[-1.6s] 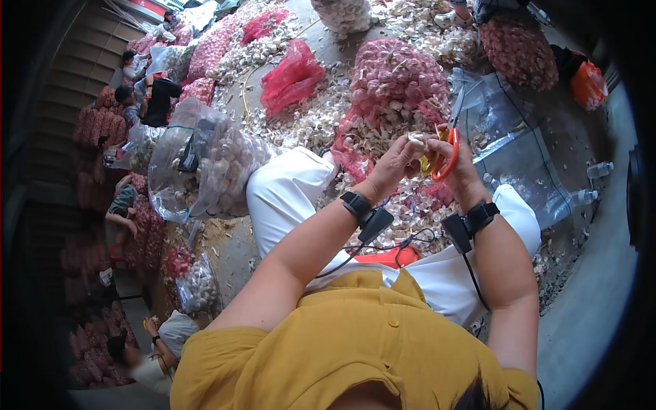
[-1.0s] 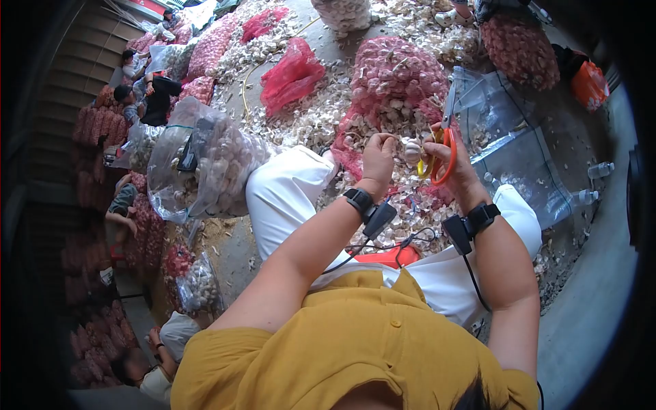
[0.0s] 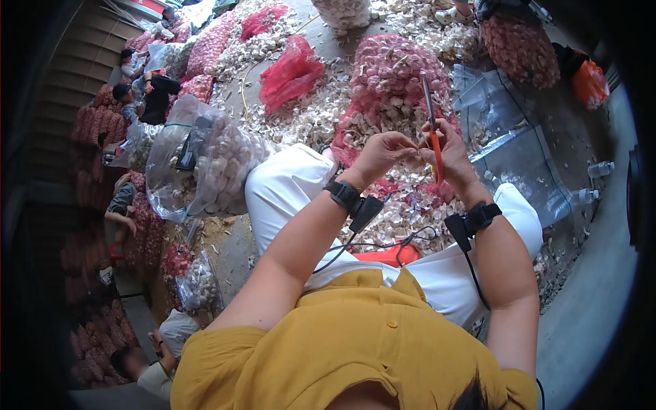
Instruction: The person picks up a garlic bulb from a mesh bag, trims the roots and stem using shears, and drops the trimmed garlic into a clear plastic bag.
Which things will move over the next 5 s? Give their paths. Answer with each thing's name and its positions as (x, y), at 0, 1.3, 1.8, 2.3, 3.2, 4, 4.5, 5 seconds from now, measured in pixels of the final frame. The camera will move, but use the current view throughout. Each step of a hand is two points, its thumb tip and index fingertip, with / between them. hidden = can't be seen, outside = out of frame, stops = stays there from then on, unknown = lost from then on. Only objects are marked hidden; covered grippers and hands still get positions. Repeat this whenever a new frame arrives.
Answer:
white garlic bulb: (415, 154) (413, 139) (413, 138) (410, 143) (424, 135) (410, 134) (423, 135) (426, 134)
left hand: (412, 150)/(415, 148) (417, 148)/(410, 129) (400, 135)/(403, 135) (399, 130)/(417, 139) (412, 135)/(414, 126) (402, 125)/(402, 124) (412, 131)/(411, 130) (406, 138)/(403, 137)
right hand: (421, 151)/(424, 129) (426, 136)/(435, 124) (427, 134)/(434, 122) (419, 142)/(427, 125) (422, 146)/(428, 123) (420, 143)/(428, 122) (418, 146)/(429, 121) (424, 141)/(434, 121)

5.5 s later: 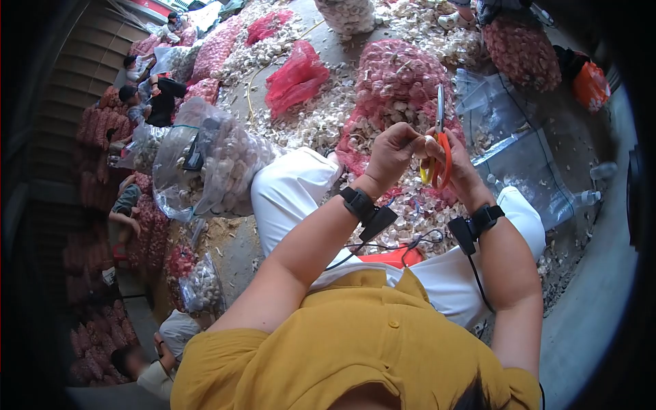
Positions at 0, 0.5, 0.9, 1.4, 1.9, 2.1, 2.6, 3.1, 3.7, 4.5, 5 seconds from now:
orange and yellow handled shears: (440, 136) (438, 136) (437, 140) (417, 151) (421, 151) (421, 150) (438, 133) (438, 135) (442, 135) stops
white garlic bulb: (426, 145) (421, 147) (399, 124) (378, 118) (388, 122) (388, 122) (398, 129) (419, 141) (422, 137) stops
left hand: (423, 139)/(421, 141) (427, 150)/(427, 134) (401, 131)/(404, 116) (381, 121)/(382, 113) (391, 126)/(389, 112) (393, 127)/(390, 113) (394, 128)/(402, 121) (410, 136)/(420, 129) (415, 144)/(416, 140) (426, 143)/(428, 126) (425, 147)/(430, 140)
right hand: (431, 139)/(428, 134) (434, 134)/(427, 136) (424, 139)/(432, 131) (409, 164)/(420, 144) (412, 161)/(421, 142) (414, 159)/(421, 142) (424, 141)/(426, 134) (426, 141)/(429, 130) (435, 133)/(429, 133) (437, 132)/(433, 132) (436, 137)/(429, 137)

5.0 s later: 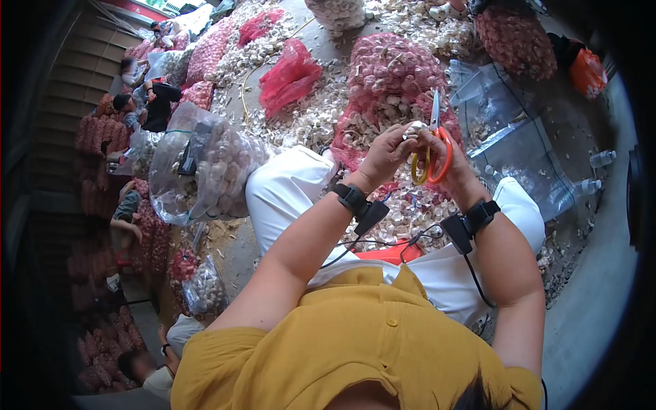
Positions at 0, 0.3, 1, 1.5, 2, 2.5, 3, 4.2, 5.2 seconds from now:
orange and yellow handled shears: (434, 133) (430, 134) (436, 131) (439, 136) (434, 140) (461, 130) (467, 116) (484, 133) (476, 126)
white garlic bulb: (416, 131) (414, 136) (382, 127) (238, 122) (174, 184) hidden hidden hidden hidden
left hand: (416, 141)/(421, 134) (403, 142)/(410, 137) (392, 134)/(388, 113) (255, 123)/(247, 110) (184, 184)/(167, 173) (286, 137)/(288, 130) (416, 175)/(414, 145) (439, 230)/(445, 219) (405, 181)/(405, 174)
right hand: (427, 130)/(420, 130) (424, 129)/(415, 136) (426, 124)/(427, 128) (427, 129)/(431, 136) (421, 136)/(428, 142) (448, 124)/(449, 125) (467, 109)/(461, 109) (483, 123)/(478, 125) (476, 119)/(471, 121)

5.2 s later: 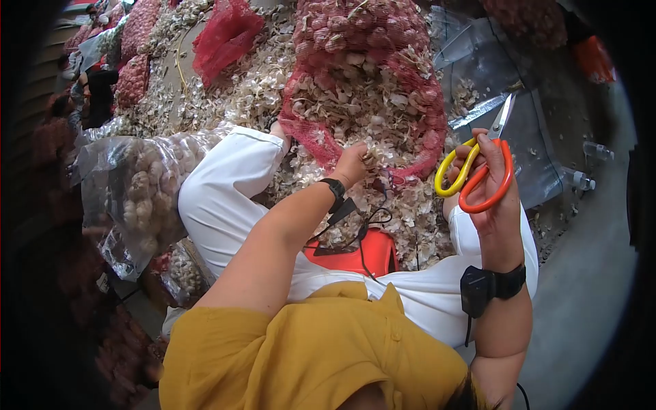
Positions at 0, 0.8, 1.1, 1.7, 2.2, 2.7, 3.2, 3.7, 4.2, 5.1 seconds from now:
orange and yellow handled shears: (486, 147) (476, 145) (476, 144) (462, 139) (458, 135) (460, 135) (374, 142) (412, 157) (415, 167) (415, 163)
small garlic bulb: hidden hidden hidden hidden (349, 143) (331, 123) (347, 154) (387, 169) (386, 171) (350, 155)
handful of dry garlic skins: (367, 157) (341, 127) hidden hidden hidden hidden hidden hidden hidden hidden
left hand: (372, 162)/(373, 155) (358, 133)/(353, 130) (327, 216)/(332, 198) (358, 158)/(355, 135) (359, 145)/(357, 141) (335, 124)/(341, 124) (334, 144)/(342, 140) (337, 194)/(333, 171) (392, 177)/(391, 156) (361, 157)/(363, 141)
right hand: (489, 139)/(478, 134) (469, 133)/(464, 131) (466, 132)/(462, 130) (458, 129)/(452, 127) (453, 128)/(446, 128) (449, 125)/(444, 125) (351, 162)/(366, 139) (392, 154)/(395, 153) (403, 162)/(391, 156) (405, 177)/(415, 150)

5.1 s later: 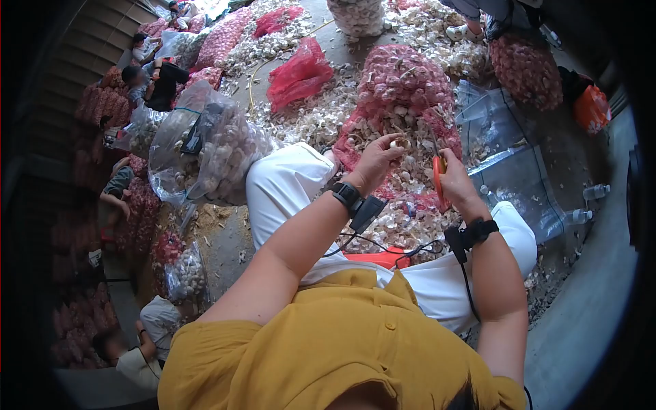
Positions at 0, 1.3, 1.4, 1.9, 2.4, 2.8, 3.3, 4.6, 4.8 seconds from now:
orange and yellow handled shears: (437, 161) (453, 148) (463, 145) (436, 165) (449, 153) (442, 156) (455, 151) (450, 156) (459, 154)
small garlic bulb: (397, 146) (414, 158) (406, 157) (398, 143) (424, 158) (429, 151) (431, 154) (424, 167) (419, 165)
left hand: (403, 146)/(405, 139) (420, 160)/(423, 151) (412, 157)/(414, 148) (401, 144)/(402, 137) (431, 163)/(436, 158) (426, 149)/(435, 169) (425, 142)/(429, 163) (433, 177)/(437, 157) (429, 172)/(432, 156)
right hand: (430, 169)/(436, 154) (437, 159)/(444, 142) (444, 153)/(450, 138) (430, 170)/(438, 154) (428, 164)/(438, 148) (425, 166)/(437, 152) (434, 160)/(442, 146) (434, 167)/(442, 151) (442, 161)/(451, 148)

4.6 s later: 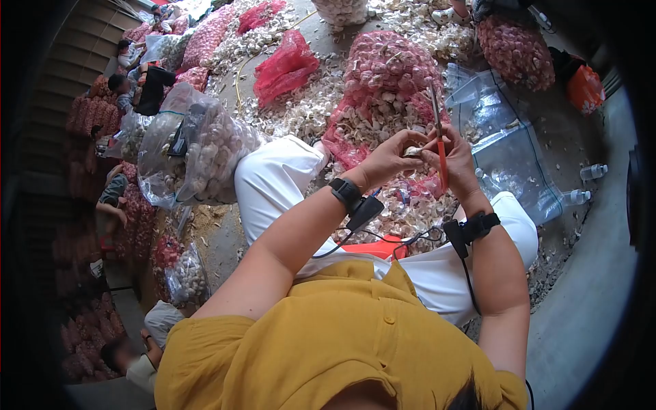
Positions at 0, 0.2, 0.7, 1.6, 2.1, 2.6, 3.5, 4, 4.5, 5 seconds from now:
orange and yellow handled shears: (440, 140) (450, 137) (426, 141) (433, 135) (434, 132) (436, 128) (423, 139) (434, 130) stops
small garlic bulb: (413, 153) (408, 151) (410, 146) (412, 143) (412, 143) (410, 138) (408, 142) (413, 145) (413, 139) (413, 138)
left hand: (424, 162)/(427, 142) (418, 157)/(421, 141) (405, 130)/(421, 133) (409, 137)/(423, 134) (404, 133)/(415, 137) (400, 130)/(414, 129) (401, 128)/(421, 138) (408, 136)/(423, 141) (418, 147)/(427, 141) (418, 143)/(422, 136)
right hand: (424, 152)/(431, 136) (432, 145)/(441, 132) (411, 149)/(423, 131) (414, 143)/(423, 126) (414, 141)/(426, 124) (414, 139)/(425, 123) (408, 149)/(415, 127) (415, 141)/(424, 124) (417, 138)/(425, 129) (419, 136)/(428, 126)

